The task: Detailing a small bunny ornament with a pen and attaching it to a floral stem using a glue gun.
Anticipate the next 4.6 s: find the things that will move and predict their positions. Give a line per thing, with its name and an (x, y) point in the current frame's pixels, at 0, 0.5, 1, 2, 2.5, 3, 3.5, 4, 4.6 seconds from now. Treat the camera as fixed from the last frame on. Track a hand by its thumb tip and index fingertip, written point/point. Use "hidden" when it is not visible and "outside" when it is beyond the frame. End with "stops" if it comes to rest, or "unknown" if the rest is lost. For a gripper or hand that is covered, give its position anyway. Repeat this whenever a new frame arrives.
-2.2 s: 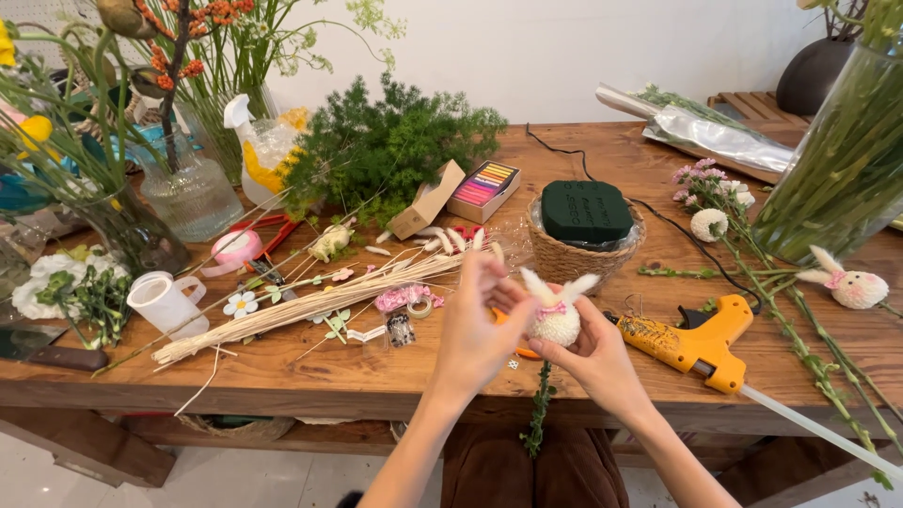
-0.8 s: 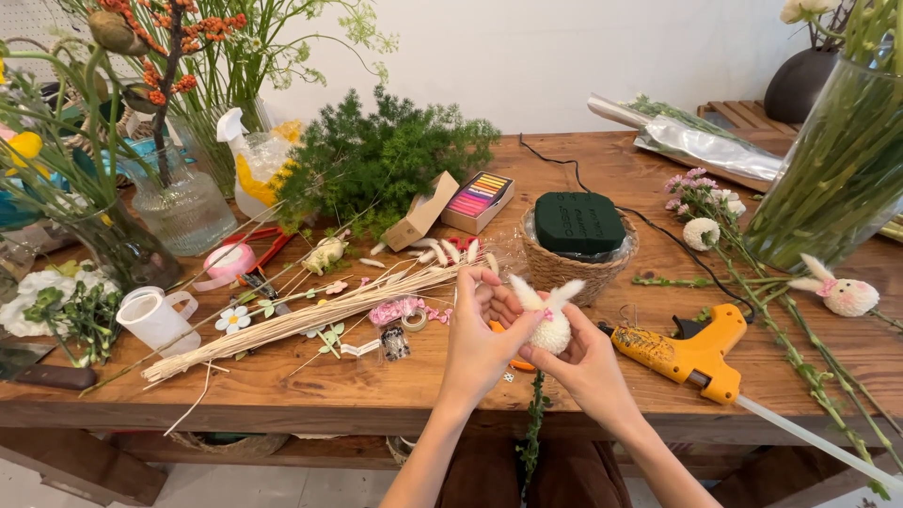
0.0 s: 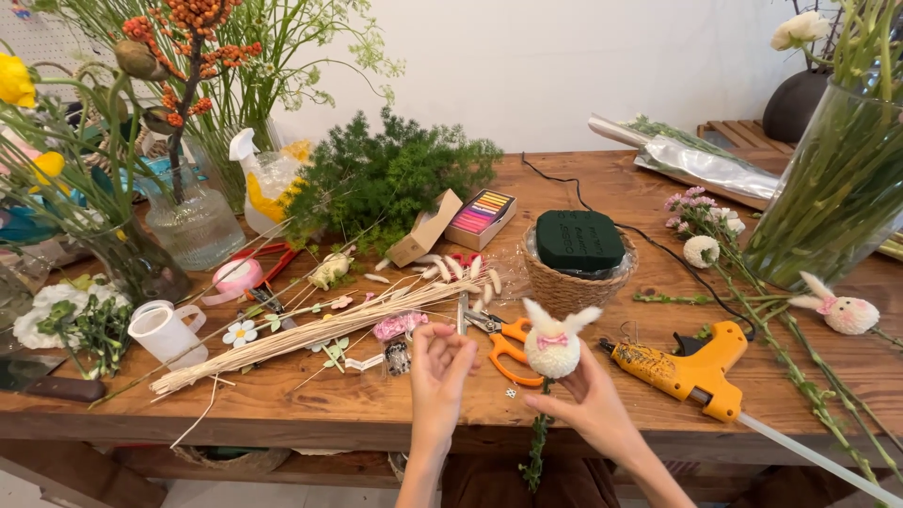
left hand: (474, 348)/(457, 336) (518, 383)/(494, 334) (447, 319)/(449, 341) (517, 322)/(524, 320) (512, 338)/(523, 328) (502, 388)/(510, 390) (422, 400)/(428, 389) (393, 350)/(399, 327) (399, 349)/(407, 318)
right hand: (526, 401)/(543, 335) (573, 406)/(569, 367) (631, 327)/(624, 341) (578, 381)/(567, 332) (586, 360)/(577, 376) (614, 421)/(639, 424) outside (527, 467)/(513, 467) (563, 399)/(592, 336)

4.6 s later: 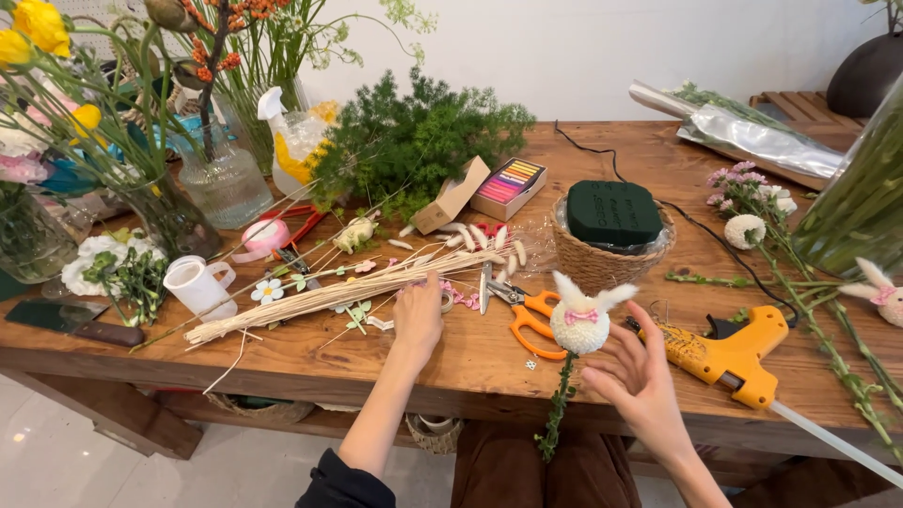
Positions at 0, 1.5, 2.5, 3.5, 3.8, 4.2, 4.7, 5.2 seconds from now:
white flower bunny with pink bow on a green stem: (580, 326) (590, 289) stops
left hand: (422, 314)/(431, 283) (410, 331)/(407, 298) (584, 292)/(574, 298) (596, 291)/(584, 303) (599, 293)/(591, 305) (607, 303)/(597, 317) (602, 300)/(552, 250) (607, 318)/(547, 246)
right hand: (588, 371)/(623, 309) (581, 314)/(597, 264) (582, 318)/(605, 264) stops

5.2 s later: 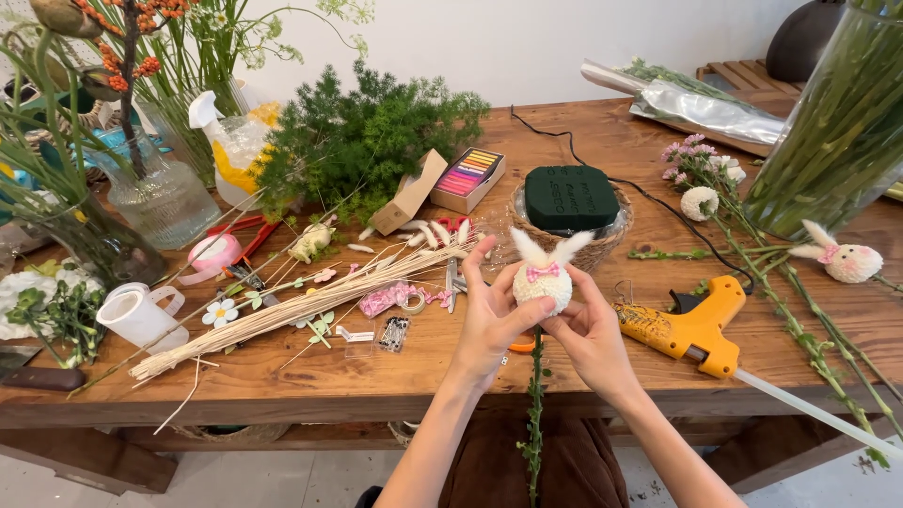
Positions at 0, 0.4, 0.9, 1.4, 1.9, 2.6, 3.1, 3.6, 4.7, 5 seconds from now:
left hand: (557, 310)/(496, 240) (549, 302)/(491, 239) (549, 301)/(490, 238) (513, 287)/(477, 231) (385, 330)/(392, 300) (401, 325)/(402, 302) (385, 321)/(383, 302) (405, 326)/(404, 305) (517, 295)/(497, 277) (536, 290)/(544, 278)

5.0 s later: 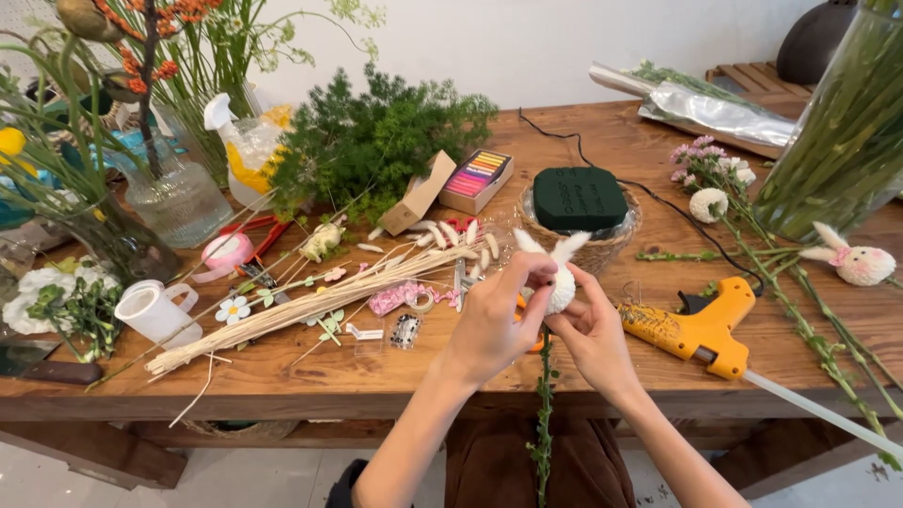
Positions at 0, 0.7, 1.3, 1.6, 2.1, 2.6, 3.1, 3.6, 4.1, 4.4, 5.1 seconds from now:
left hand: (549, 285)/(557, 273) (555, 286)/(584, 282) (539, 306)/(502, 267) (553, 326)/(549, 306) (552, 330)/(531, 279) (552, 327)/(529, 272) (553, 330)/(531, 275) (556, 330)/(534, 276) (559, 331)/(539, 276) (560, 331)/(539, 276) (553, 320)/(524, 268)
right hand: (546, 313)/(559, 258) (545, 314)/(559, 263) (549, 315)/(564, 257) (547, 319)/(572, 254) (575, 327)/(578, 257) (584, 293)/(568, 266) (582, 296)/(568, 267) (580, 295)/(575, 270) (580, 295)/(577, 271) (578, 295)/(575, 270) (580, 329)/(564, 290)

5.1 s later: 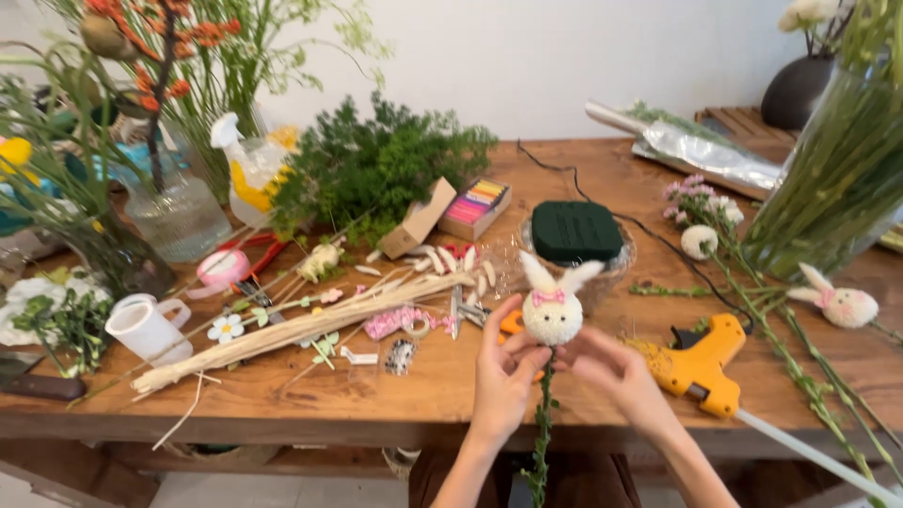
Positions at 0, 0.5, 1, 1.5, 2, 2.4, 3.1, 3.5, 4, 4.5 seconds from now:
white flower bunny with pink bow on a green stem: (552, 316) (550, 332) (551, 330) (555, 334) stops
left hand: (550, 352)/(522, 299) (539, 361)/(518, 316) (497, 351)/(482, 315) (240, 312)/(269, 330) (349, 313)/(350, 321) (401, 309)/(402, 321) (394, 314)/(400, 300) (252, 347)/(248, 323) (191, 398)/(186, 381) (186, 394)/(183, 379)
right hand: (576, 362)/(561, 322) (543, 390)/(538, 350) (535, 378)/(527, 350) (594, 347)/(566, 362) (553, 370)/(548, 366) stops

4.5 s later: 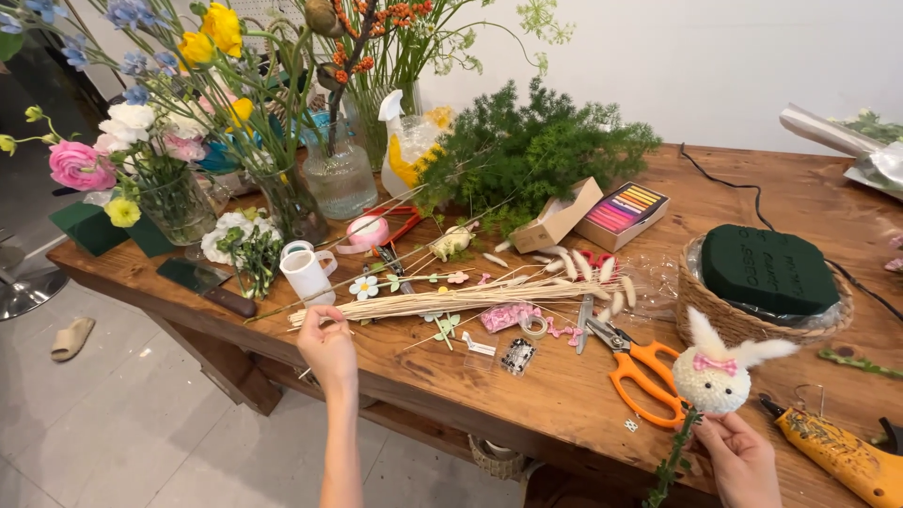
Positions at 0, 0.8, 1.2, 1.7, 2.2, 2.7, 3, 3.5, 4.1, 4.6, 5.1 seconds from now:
white flower bunny with pink bow on a green stem: (711, 380) (707, 383) (702, 386) (697, 387) (693, 383) (695, 385) (702, 385) (704, 390) (700, 394) stops
thin black brush pen: hidden hidden hidden hidden hidden (641, 309) (557, 190) (600, 178) (617, 187) stops
left hand: (339, 341)/(340, 327) (461, 303)/(472, 285) (627, 336)/(646, 341) (628, 336)/(640, 344) (624, 345)/(623, 347) (621, 311)/(633, 306) (579, 197)/(591, 198) (612, 181)/(605, 187) (627, 189)/(621, 197) (621, 186)/(619, 199) (617, 187)/(615, 198)
right hand: (697, 419)/(688, 418) (695, 422)/(688, 404) (694, 421)/(686, 405) (694, 419)/(682, 406) (694, 416)/(689, 426) (726, 422)/(684, 414) (685, 413)/(707, 356) (701, 400)/(706, 345) (698, 393)/(707, 349) (692, 402)/(702, 359) (689, 405)/(701, 358)

